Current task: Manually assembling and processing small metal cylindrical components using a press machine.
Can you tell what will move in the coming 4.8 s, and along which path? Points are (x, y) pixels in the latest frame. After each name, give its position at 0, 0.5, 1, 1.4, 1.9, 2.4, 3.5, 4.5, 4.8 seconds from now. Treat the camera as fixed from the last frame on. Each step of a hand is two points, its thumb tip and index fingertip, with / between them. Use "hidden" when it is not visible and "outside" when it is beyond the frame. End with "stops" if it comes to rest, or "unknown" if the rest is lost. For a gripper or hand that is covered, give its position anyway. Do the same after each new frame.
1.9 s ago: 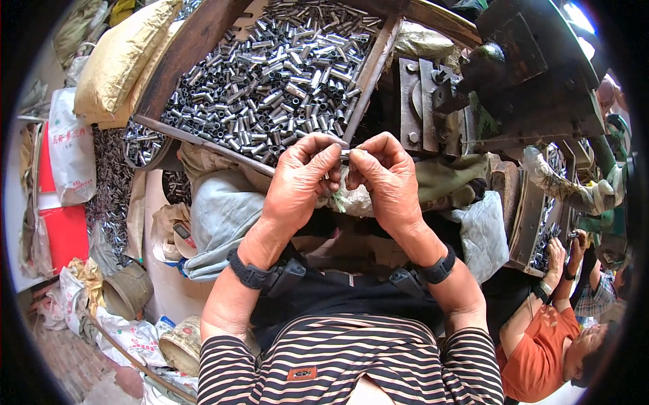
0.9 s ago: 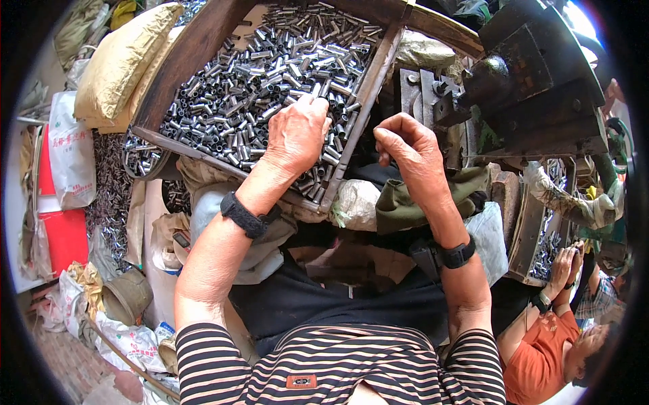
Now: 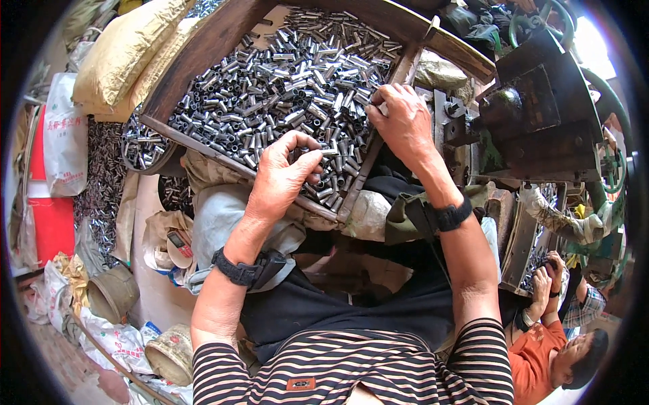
green press handwheel with cloth-wrapped rim: (593, 208) (593, 208) (593, 208) (593, 208) (593, 208) (593, 208) (606, 204) (616, 198) (598, 211)
small metal sleeve: (328, 153) (343, 165) (353, 168) (373, 174) (424, 194) (434, 158) hidden hidden hidden
thin metal insert pin: hidden (356, 168) (370, 164) (387, 173) (430, 196) (441, 160) hidden hidden hidden
left hand: (319, 153)/(319, 152) (331, 162)/(333, 160) (342, 165)/(342, 162) (360, 168)/(361, 165) (420, 192)/(418, 188) (426, 152)/(424, 152) (444, 121)/(440, 123) stops
right hand: (374, 111)/(380, 103) (357, 179)/(350, 157) (386, 158)/(380, 161) (406, 173)/(397, 171) (441, 194)/(433, 193) (577, 254)/(581, 245) (574, 206)/(574, 204) (592, 203)/(591, 197) (569, 208)/(569, 205)

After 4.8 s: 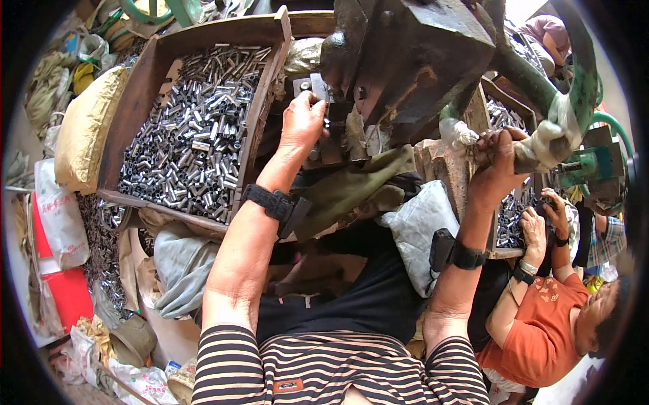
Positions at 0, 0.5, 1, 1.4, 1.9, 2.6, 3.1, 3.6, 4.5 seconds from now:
green press handwheel with cloth-wrapped rim: (558, 113) (574, 81) (564, 100) (573, 83) (554, 108) (546, 115) stops
left hand: (323, 101)/(322, 106) (308, 98)/(306, 100) (311, 97)/(307, 107) (303, 101)/(302, 101) (320, 97)/(313, 105) (235, 161)/(228, 155) (210, 174)/(213, 171) (208, 182)/(210, 176) (209, 180)/(211, 174)
right hand: (510, 128)/(512, 125) (537, 109)/(536, 101) (508, 122)/(510, 118) (540, 106)/(535, 96) (510, 127)/(514, 122) (470, 190)/(467, 184) (271, 128)/(277, 125) (255, 112)/(261, 98) (243, 115)/(242, 104)

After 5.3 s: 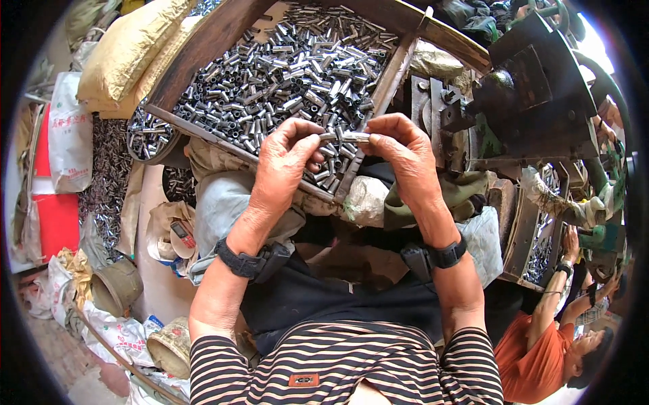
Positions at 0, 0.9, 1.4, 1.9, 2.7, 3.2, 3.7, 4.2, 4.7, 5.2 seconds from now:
small metal sleeve: (328, 137) (315, 143) (342, 149) (364, 159) hidden hidden hidden hidden hidden hidden
thin metal insert pin: (356, 137) (365, 108) (361, 150) (378, 163) hidden hidden hidden hidden hidden hidden
small metal sleeve: hidden hidden hidden hidden hidden hidden (321, 140) (348, 147) (357, 153) (369, 159)
thin metal insert pin: hidden hidden hidden hidden hidden hidden (362, 141) (366, 142) (374, 156) (382, 162)
left hand: (315, 137)/(321, 133) (304, 145)/(310, 141) (330, 147)/(335, 144) (346, 158)/(350, 154) (274, 123)/(291, 127) (320, 156)/(318, 143) (319, 139)/(322, 143) (333, 146)/(337, 143) (343, 146)/(348, 144) (356, 160)/(359, 155)
right hand: (374, 135)/(370, 128) (375, 119)/(372, 110) (379, 149)/(374, 141) (393, 162)/(388, 155) (359, 138)/(353, 125) (343, 139)/(339, 130) (377, 136)/(372, 134) (386, 140)/(379, 139) (385, 160)/(386, 151) (390, 168)/(390, 158)

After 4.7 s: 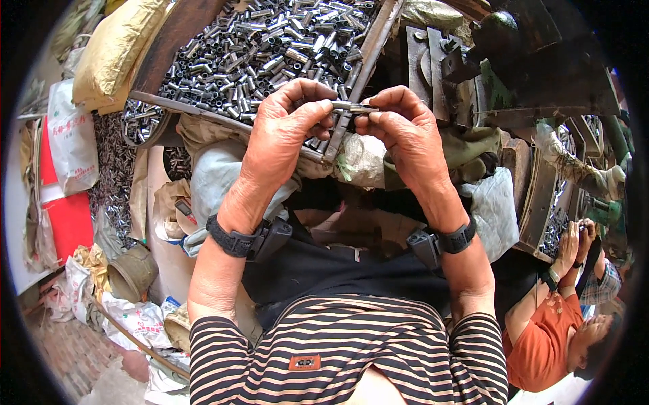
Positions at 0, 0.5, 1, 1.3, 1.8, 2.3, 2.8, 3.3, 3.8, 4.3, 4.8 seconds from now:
small metal sleeve: (342, 105) (356, 112) (311, 91) hidden hidden hidden hidden hidden hidden hidden hidden
small metal sleeve: hidden hidden hidden hidden hidden hidden (300, 68) (304, 90) (326, 94) (335, 96) (344, 105)
thin metal insert pin: hidden hidden hidden hidden (347, 34) (343, 81) (343, 86) (348, 74) (348, 86) (353, 99) (361, 110)
left hand: (324, 99)/(331, 97) (341, 113)/(345, 108) (288, 76)/(308, 78) (287, 72)/(295, 74) (317, 74)/(309, 69) (323, 77)/(312, 69) (294, 70)/(296, 69) (293, 91)/(296, 88) (310, 89)/(314, 88) (319, 91)/(324, 88) (331, 100)/(333, 98)
right hand: (376, 112)/(376, 102) (382, 120)/(382, 109) (377, 81)/(375, 82) (360, 37)/(361, 26) (359, 35)/(362, 27) (359, 87)/(361, 76) (361, 90)/(356, 79) (361, 84)/(356, 72) (365, 76)/(356, 70) (370, 97)/(363, 104) (373, 106)/(368, 118)

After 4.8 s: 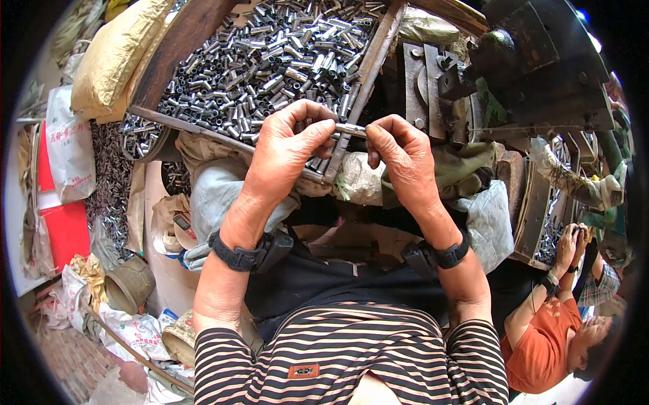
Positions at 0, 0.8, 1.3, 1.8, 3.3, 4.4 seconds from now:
green press handwheel with cloth-wrapped rim: (604, 177) (604, 177) (604, 177) (604, 177) (604, 177) (618, 175)
small metal sleeve: (344, 128) (297, 117) hidden hidden hidden hidden
small metal sleeve: hidden hidden hidden hidden (429, 156) (425, 96)
thin metal insert pin: hidden hidden hidden (345, 110) (437, 161) (433, 96)
left hand: (330, 123)/(333, 120) (276, 99)/(292, 104) (327, 103)/(320, 96) (318, 96)/(311, 93) (419, 154)/(420, 149) (419, 95)/(417, 92)
right hand: (371, 129)/(366, 140) (355, 114)/(362, 99) (342, 123)/(350, 101) (350, 113)/(357, 106) (452, 159)/(447, 158) (595, 206)/(588, 173)

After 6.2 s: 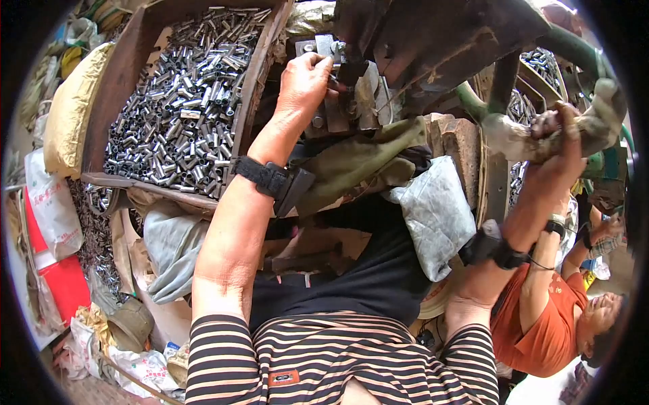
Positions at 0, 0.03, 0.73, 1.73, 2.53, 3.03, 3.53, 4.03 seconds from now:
green press handwheel with cloth-wrapped rim: (600, 101) (597, 102) (603, 92) (602, 89) (578, 117) stops
left hand: (332, 62)/(330, 66) (333, 62)/(332, 66) (326, 59)/(323, 62) (322, 60)/(320, 70) (203, 115)/(200, 108) (203, 129)/(199, 120) (211, 150)/(206, 133) (219, 140)/(212, 129)
right hand: (558, 112)/(549, 100) (550, 114)/(544, 103) (569, 107)/(557, 95) (558, 103)/(549, 95) (520, 161)/(523, 151) (401, 141)/(400, 142) (275, 119)/(286, 117) (225, 107)/(231, 86)

